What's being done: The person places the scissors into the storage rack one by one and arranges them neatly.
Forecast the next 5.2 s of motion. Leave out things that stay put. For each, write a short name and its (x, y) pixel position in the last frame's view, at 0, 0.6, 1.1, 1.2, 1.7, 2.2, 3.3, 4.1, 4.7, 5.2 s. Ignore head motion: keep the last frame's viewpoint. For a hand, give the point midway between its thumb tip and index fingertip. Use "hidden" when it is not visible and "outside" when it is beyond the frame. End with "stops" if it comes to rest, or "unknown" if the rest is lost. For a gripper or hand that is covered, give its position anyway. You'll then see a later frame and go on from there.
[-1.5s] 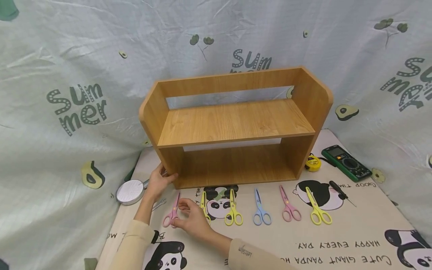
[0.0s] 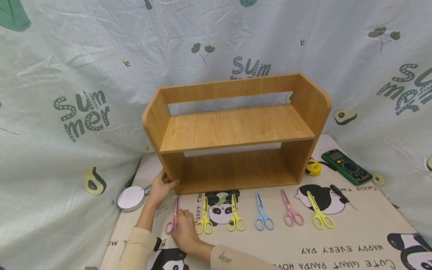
pink scissors: (173, 219) (176, 218) (179, 218) (178, 218) (178, 211) (177, 163) (172, 138) stops
right hand: (173, 225) (173, 225) (177, 221) (177, 221) (177, 214) (177, 166) (170, 139) (171, 142) stops

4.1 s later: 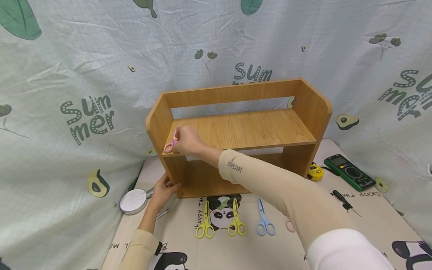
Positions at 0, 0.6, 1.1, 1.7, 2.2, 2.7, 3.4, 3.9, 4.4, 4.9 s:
yellow scissors: (205, 223) (205, 223) (205, 223) (205, 223) (205, 223) (205, 223) (214, 227) stops
right hand: (174, 146) (174, 146) (174, 147) (173, 141) (195, 191) (204, 214) (207, 225) stops

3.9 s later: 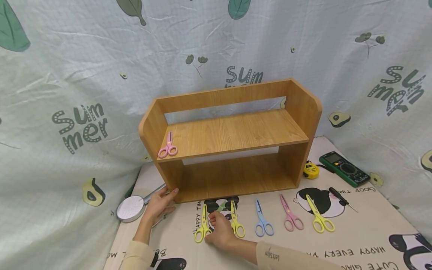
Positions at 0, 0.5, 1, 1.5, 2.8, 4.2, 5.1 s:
yellow scissors: (203, 226) (203, 226) (202, 226) (202, 227) (205, 226) (201, 181) (192, 143)
right hand: (204, 229) (204, 230) (206, 230) (205, 233) (206, 232) (202, 187) (191, 149)

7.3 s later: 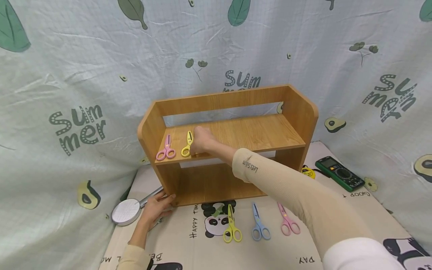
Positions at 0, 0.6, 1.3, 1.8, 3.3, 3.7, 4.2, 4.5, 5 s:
right hand: (192, 150) (192, 152) (195, 154) (217, 182) (229, 231) (230, 230) (231, 229) stops

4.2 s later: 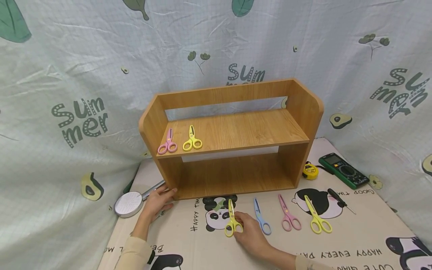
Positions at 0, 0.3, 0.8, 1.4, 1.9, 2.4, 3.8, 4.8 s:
yellow scissors: (233, 221) (234, 221) (234, 221) (234, 221) (233, 220) (232, 209) (215, 137) (214, 137)
right hand: (232, 224) (234, 224) (234, 223) (235, 224) (235, 222) (233, 213) (214, 138) (217, 139)

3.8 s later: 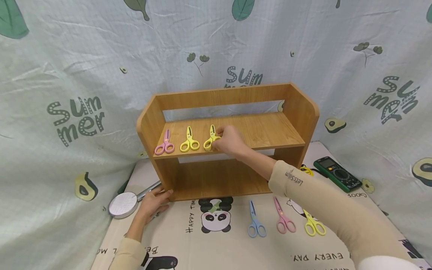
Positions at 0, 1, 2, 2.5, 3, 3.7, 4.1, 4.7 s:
right hand: (212, 139) (215, 141) (213, 142) (217, 152) (251, 195) (254, 226) stops

